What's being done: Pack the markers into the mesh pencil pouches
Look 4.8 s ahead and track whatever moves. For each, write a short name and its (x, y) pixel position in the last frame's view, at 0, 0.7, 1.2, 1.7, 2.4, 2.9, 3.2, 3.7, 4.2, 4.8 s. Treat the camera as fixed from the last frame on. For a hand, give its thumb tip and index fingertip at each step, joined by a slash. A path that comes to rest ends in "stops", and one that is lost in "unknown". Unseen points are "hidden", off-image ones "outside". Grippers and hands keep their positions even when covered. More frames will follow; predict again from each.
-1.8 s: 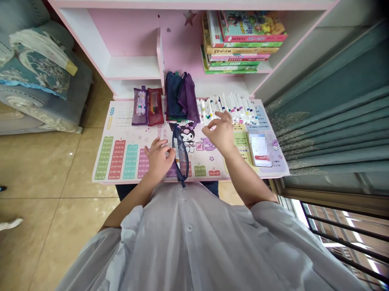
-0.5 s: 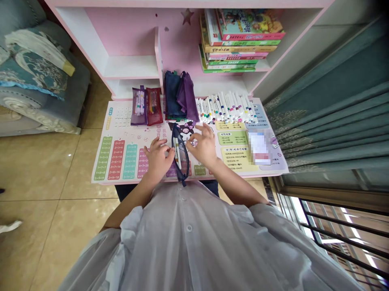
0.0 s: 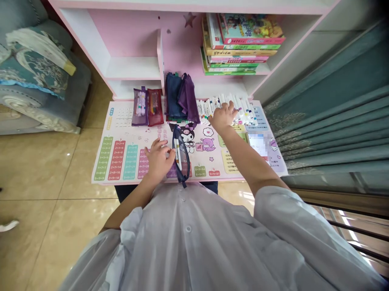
white marker: hidden (203, 110) (193, 133) (180, 150) (179, 151) hidden hidden hidden hidden hidden
white marker: hidden hidden hidden hidden hidden hidden hidden (212, 108) (197, 127) (178, 147)
right hand: (210, 115)/(215, 115) (207, 115)/(211, 115) (196, 147)/(198, 150) (185, 163)/(186, 165) (184, 155)/(183, 157) (218, 115)/(220, 113) (218, 113)/(223, 112) (217, 112)/(220, 114) (199, 139)/(200, 142) (182, 155)/(184, 157)

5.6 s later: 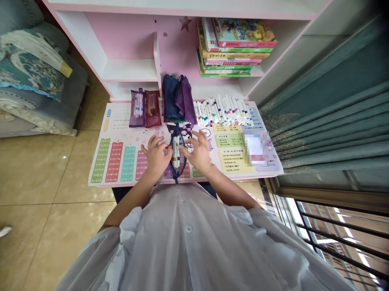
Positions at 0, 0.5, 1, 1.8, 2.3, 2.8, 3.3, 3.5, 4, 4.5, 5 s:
white marker: hidden hidden (210, 109) (185, 138) (178, 146) (178, 147) hidden hidden hidden hidden hidden
white marker: hidden hidden hidden hidden hidden hidden hidden hidden (215, 107) (186, 132) (180, 145)
right hand: (182, 146)/(185, 144) (215, 114)/(216, 113) (215, 114)/(217, 112) (191, 148)/(192, 152) (183, 152)/(183, 153) (178, 151)/(180, 153) (217, 112)/(218, 110) (222, 110)/(222, 110) (219, 111)/(220, 110) (191, 141)/(192, 146) (180, 152)/(183, 156)

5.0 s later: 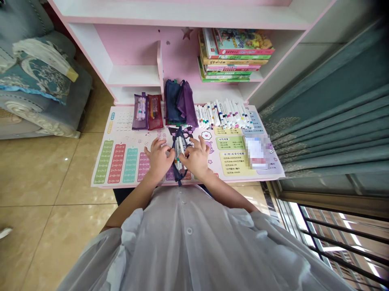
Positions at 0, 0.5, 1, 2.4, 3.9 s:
white marker: hidden hidden (206, 115) (186, 148) hidden
right hand: (182, 154)/(184, 158) (179, 154)/(182, 157) (210, 122)/(209, 123) (189, 157)/(192, 161) (205, 123)/(205, 124)

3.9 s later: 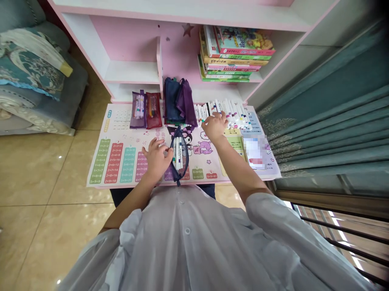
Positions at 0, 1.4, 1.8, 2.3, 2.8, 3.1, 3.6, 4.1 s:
white marker: (204, 116) (201, 125) (181, 152) (178, 150) hidden hidden hidden hidden
left hand: (170, 149)/(170, 154) (171, 149)/(170, 154) (170, 149)/(170, 153) (169, 149)/(169, 153) (170, 149)/(170, 153) (169, 150)/(169, 153) (164, 154)/(162, 159) (165, 162)/(162, 163)
right hand: (205, 123)/(205, 124) (206, 135)/(205, 140) (184, 160)/(185, 165) (180, 159)/(179, 162) (185, 138)/(180, 134) (176, 135)/(174, 137) (189, 140)/(188, 143) (194, 140)/(192, 144)

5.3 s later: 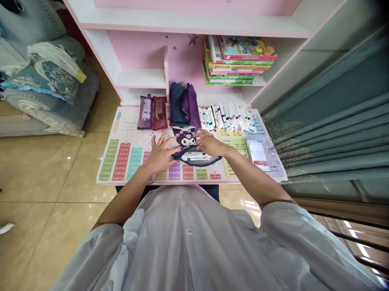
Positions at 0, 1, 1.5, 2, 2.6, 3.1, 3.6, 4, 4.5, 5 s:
navy mesh pencil pouch: (196, 156) (190, 151) (194, 149) (196, 150) (189, 150) (184, 153) (185, 152) stops
left hand: (175, 159)/(179, 153) (174, 157)/(172, 158) (175, 159)/(173, 160) (176, 158)/(174, 160) (173, 158)/(171, 160) (172, 157)/(170, 159) (171, 156)/(168, 158) (169, 156)/(167, 157) (168, 155)/(165, 157) (167, 154)/(164, 156)
right hand: (195, 148)/(193, 150) (180, 145)/(176, 143) (174, 153)/(175, 155) (176, 153)/(179, 157) (181, 151)/(182, 154) (184, 149)/(186, 152) (188, 148)/(188, 152) (191, 147)/(191, 151) (195, 145)/(195, 150) (199, 144)/(199, 148)

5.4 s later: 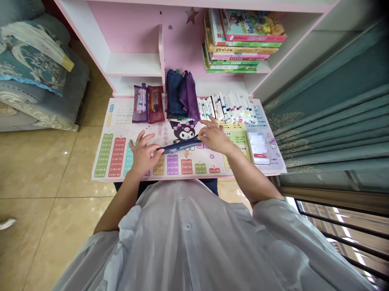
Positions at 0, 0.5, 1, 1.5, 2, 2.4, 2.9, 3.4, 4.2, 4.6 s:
navy mesh pencil pouch: (184, 145) (183, 145) (183, 145) (183, 145) (185, 145) (184, 147) (180, 150) (160, 147) (143, 102) (144, 102)
left hand: (163, 149)/(160, 150) (161, 148)/(159, 150) (161, 149)/(158, 150) (159, 149)/(156, 151) (161, 149)/(157, 151) (162, 151)/(159, 153) (158, 154)/(159, 155) (156, 144)/(152, 151) (140, 96)/(140, 104) (139, 100)/(140, 103)
right hand: (199, 137)/(199, 142) (203, 135)/(203, 140) (206, 134)/(206, 139) (211, 133)/(211, 137) (213, 132)/(212, 136) (201, 144)/(199, 135) (194, 136)/(193, 142) (171, 127)/(168, 123) (144, 101)/(147, 106) (147, 109)/(149, 105)

